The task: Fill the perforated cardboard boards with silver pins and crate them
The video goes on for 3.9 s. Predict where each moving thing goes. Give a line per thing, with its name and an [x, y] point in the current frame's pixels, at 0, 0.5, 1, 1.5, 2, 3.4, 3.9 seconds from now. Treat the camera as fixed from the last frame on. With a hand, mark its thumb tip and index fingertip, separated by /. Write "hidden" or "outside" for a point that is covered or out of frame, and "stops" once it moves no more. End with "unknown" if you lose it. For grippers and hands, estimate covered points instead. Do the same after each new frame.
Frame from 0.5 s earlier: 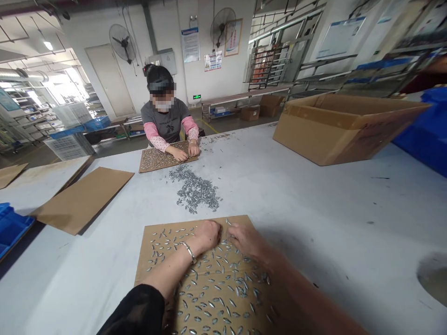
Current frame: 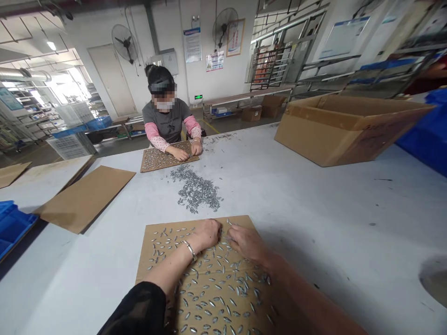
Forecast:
left hand: [215, 232]/[218, 235] [224, 236]/[226, 239] [225, 235]/[228, 237] [222, 237]/[224, 240] [222, 238]/[226, 237] [211, 243]/[212, 248] [170, 273]/[175, 279]
right hand: [231, 236]/[232, 242] [238, 237]/[238, 244] [236, 239]/[236, 244] [238, 240]/[242, 248] [241, 242]/[243, 249] [240, 260]/[242, 269] [240, 255]/[244, 265]

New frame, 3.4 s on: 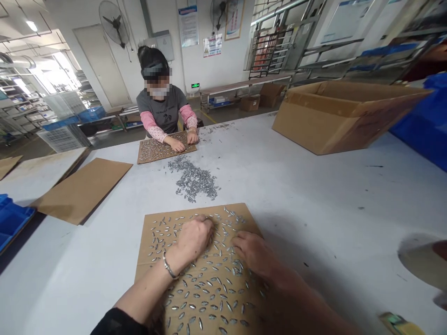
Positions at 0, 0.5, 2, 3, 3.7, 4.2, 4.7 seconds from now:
left hand: [208, 230]/[209, 235] [169, 258]/[174, 264] [166, 267]/[167, 278] [165, 269]/[168, 281] [166, 270]/[169, 279] [165, 265]/[166, 275] [206, 234]/[207, 238]
right hand: [235, 245]/[237, 253] [236, 240]/[239, 249] [222, 227]/[223, 234] [220, 227]/[219, 231] [217, 233]/[218, 238] [231, 230]/[234, 237] [235, 239]/[237, 247]

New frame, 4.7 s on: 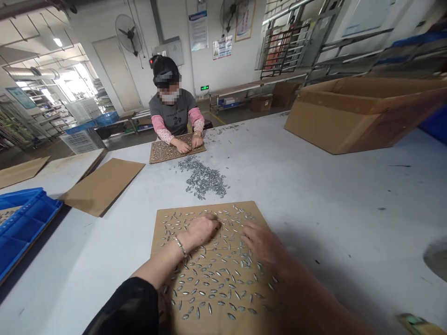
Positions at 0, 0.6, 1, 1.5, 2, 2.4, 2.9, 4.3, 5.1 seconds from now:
left hand: [215, 228]/[216, 232] [213, 231]/[215, 234] [213, 228]/[213, 229] [222, 232]/[221, 236] [241, 242]/[240, 244] [233, 238]/[235, 241] [221, 235]/[225, 238] [238, 264]/[237, 267] [188, 256]/[192, 263]
right hand: [244, 234]/[246, 241] [237, 230]/[237, 239] [239, 231]/[237, 234] [243, 239]/[244, 246] [262, 236]/[259, 240] [271, 261]/[271, 270] [248, 248]/[247, 255] [256, 256]/[256, 265] [249, 266]/[252, 277]

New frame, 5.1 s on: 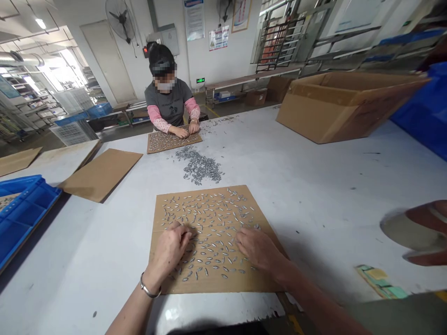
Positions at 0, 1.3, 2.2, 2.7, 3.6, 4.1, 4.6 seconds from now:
left hand: [187, 232]/[190, 238] [229, 211]/[231, 214] [234, 217]/[234, 220] [229, 215]/[231, 220] [250, 226]/[249, 228] [248, 225]/[249, 226] [250, 246]/[248, 246]
right hand: [240, 239]/[243, 248] [248, 211]/[246, 215] [265, 230]/[265, 237] [273, 241]/[273, 251] [262, 225]/[261, 227] [274, 254]/[268, 259] [274, 249]/[266, 253]

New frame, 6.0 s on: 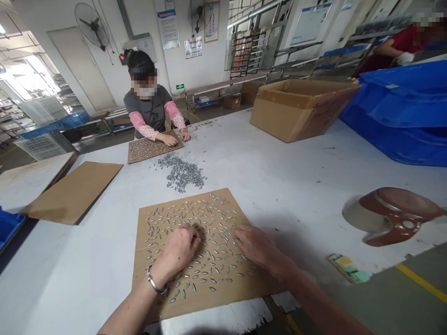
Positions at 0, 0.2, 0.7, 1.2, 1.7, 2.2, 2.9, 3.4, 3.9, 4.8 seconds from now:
left hand: [193, 239]/[197, 244] [193, 240]/[196, 247] [190, 241]/[192, 249] [189, 243]/[191, 251] [187, 242]/[189, 251] [190, 234]/[192, 241] [219, 229]/[220, 232] [216, 215]/[219, 219] [215, 218]/[219, 219] [221, 213]/[222, 216]
right hand: [238, 237]/[239, 246] [239, 236]/[239, 244] [238, 238]/[237, 246] [235, 240]/[236, 249] [232, 235]/[234, 244] [235, 229]/[237, 236] [236, 222]/[235, 229] [229, 216]/[230, 222] [236, 219]/[236, 225] [234, 213]/[234, 217]

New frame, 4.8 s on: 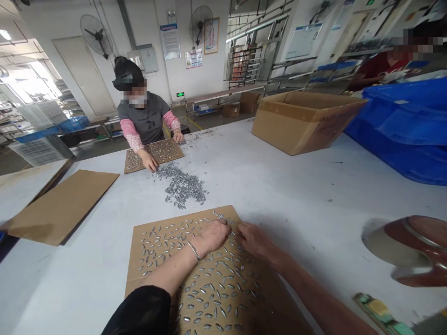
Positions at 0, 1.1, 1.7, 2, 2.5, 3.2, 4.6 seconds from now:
left hand: [226, 234]/[227, 238] [211, 221]/[214, 224] [210, 222]/[213, 226] [207, 217]/[210, 220] [212, 210]/[210, 209] [210, 217]/[212, 220] [211, 215]/[213, 217]
right hand: [240, 235]/[240, 240] [232, 231]/[234, 236] [232, 224]/[231, 228] [234, 217]/[233, 221] [228, 216]/[228, 221] [236, 221]/[237, 226] [225, 211]/[225, 214]

